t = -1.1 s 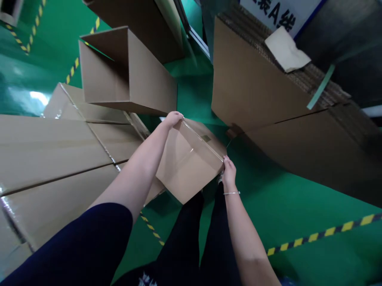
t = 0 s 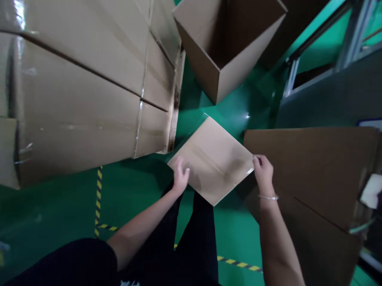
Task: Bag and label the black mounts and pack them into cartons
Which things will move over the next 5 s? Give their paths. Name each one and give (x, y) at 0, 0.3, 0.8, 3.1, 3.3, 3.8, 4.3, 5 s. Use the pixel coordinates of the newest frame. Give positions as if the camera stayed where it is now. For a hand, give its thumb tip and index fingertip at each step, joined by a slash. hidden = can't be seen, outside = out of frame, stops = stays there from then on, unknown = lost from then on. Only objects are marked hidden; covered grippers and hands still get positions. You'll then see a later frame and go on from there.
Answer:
brown cardboard carton: (212, 160) (211, 160) (208, 162) (186, 100) stops
brown cardboard carton: (304, 191) (304, 191) (304, 191) (304, 191) (304, 191) (297, 196) (252, 201) (212, 221)
left hand: (190, 170)/(187, 162) (172, 161)/(171, 158) (170, 155)/(171, 153) unknown
right hand: (248, 158)/(246, 157) (206, 125)/(207, 118) (205, 116)/(206, 115) (233, 145)/(237, 139) (306, 226)/(328, 233) (320, 263)/(331, 254) (323, 267)/(337, 258) (234, 256)/(230, 249)

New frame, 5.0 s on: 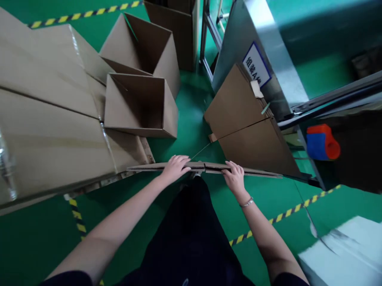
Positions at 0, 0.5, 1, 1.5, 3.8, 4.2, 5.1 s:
orange and blue tape dispenser: (322, 143) (322, 143) (322, 143) (322, 143) (319, 140) (262, 154) (186, 173)
brown cardboard carton: (203, 168) (199, 177) (201, 183) (197, 174) (190, 170) (193, 168) (187, 164)
left hand: (192, 167)/(195, 164) (159, 168)/(152, 172) (158, 183)/(155, 179) (194, 176)/(192, 166) (174, 159)/(171, 160) (167, 161)/(167, 160) (175, 167)/(176, 169)
right hand: (223, 172)/(220, 172) (219, 187)/(219, 190) (235, 194)/(234, 180) (202, 183)/(211, 169) (319, 147)/(338, 140) unknown

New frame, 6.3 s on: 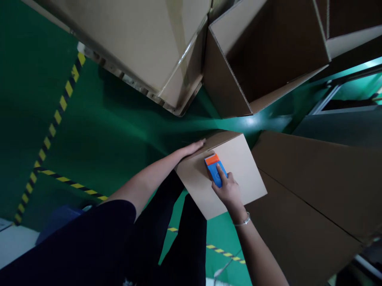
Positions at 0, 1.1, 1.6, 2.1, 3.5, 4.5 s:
orange and blue tape dispenser: (216, 169) (226, 204) (233, 216) (229, 208) (170, 238) (179, 211)
brown cardboard carton: (222, 173) (228, 179) (233, 179) (232, 177) (222, 173) (244, 188)
left hand: (202, 141)/(203, 139) (239, 189)/(246, 181) (233, 220)/(239, 220) (251, 216)/(248, 213) (266, 186)/(255, 178) (216, 223)/(214, 224)
right hand: (216, 181)/(219, 165) (238, 229)/(238, 212) (248, 242)/(246, 225) (239, 226)/(245, 219) (171, 255)/(186, 249) (181, 232)/(190, 227)

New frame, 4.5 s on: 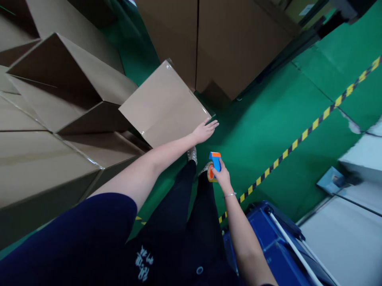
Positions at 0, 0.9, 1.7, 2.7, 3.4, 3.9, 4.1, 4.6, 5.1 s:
orange and blue tape dispenser: (215, 165) (179, 162) (195, 185) outside outside hidden hidden hidden hidden
brown cardboard carton: (164, 107) (166, 107) (174, 105) (168, 107) (176, 100) (174, 102) (172, 102) (174, 103) (178, 105)
left hand: (210, 136)/(216, 137) (122, 105)/(127, 109) (135, 102)/(133, 106) (184, 104)/(187, 98) (195, 115)/(198, 111) (195, 116)/(194, 115) (194, 116)/(200, 116) (198, 118)/(206, 114) (165, 61)/(166, 62)
right hand: (213, 169)/(220, 160) (164, 171)/(165, 154) (186, 192)/(187, 177) outside (223, 107)/(224, 111) (216, 118)/(218, 119) (215, 117)/(216, 117) (215, 114)/(211, 112) (211, 110)/(214, 110)

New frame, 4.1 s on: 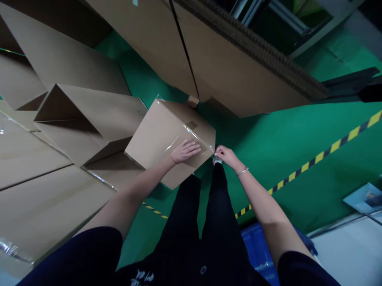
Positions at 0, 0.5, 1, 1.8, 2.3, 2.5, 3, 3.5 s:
brown cardboard carton: (169, 143) (171, 144) (177, 146) (173, 147) (176, 143) (168, 149) (177, 145) (179, 149)
left hand: (193, 152)/(199, 150) (197, 155)/(206, 150) (157, 101)/(160, 98) (168, 155)/(160, 146) (161, 165)/(154, 159) (156, 164)/(150, 160) (162, 190)/(163, 188) (173, 179)/(174, 175)
right hand: (215, 154)/(216, 154) (215, 153)/(212, 144) (210, 149)/(215, 142) (155, 98)/(159, 92) (183, 141)/(189, 125) (130, 142)/(129, 132) (132, 150)/(136, 147) (136, 154)/(137, 149)

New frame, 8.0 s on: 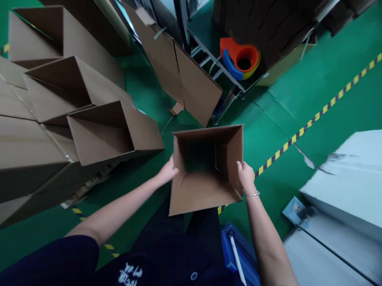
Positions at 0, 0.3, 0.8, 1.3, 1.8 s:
brown cardboard carton: (207, 169) (202, 166) (201, 167) (205, 152) (220, 148)
left hand: (178, 165)/(176, 149) (198, 160)/(193, 147) (206, 159)/(212, 151) (199, 125)/(197, 119) (185, 149)/(185, 144)
right hand: (240, 163)/(240, 162) (213, 172)/(218, 162) (247, 183)/(246, 174) (209, 184)/(208, 178) (244, 156)/(248, 148)

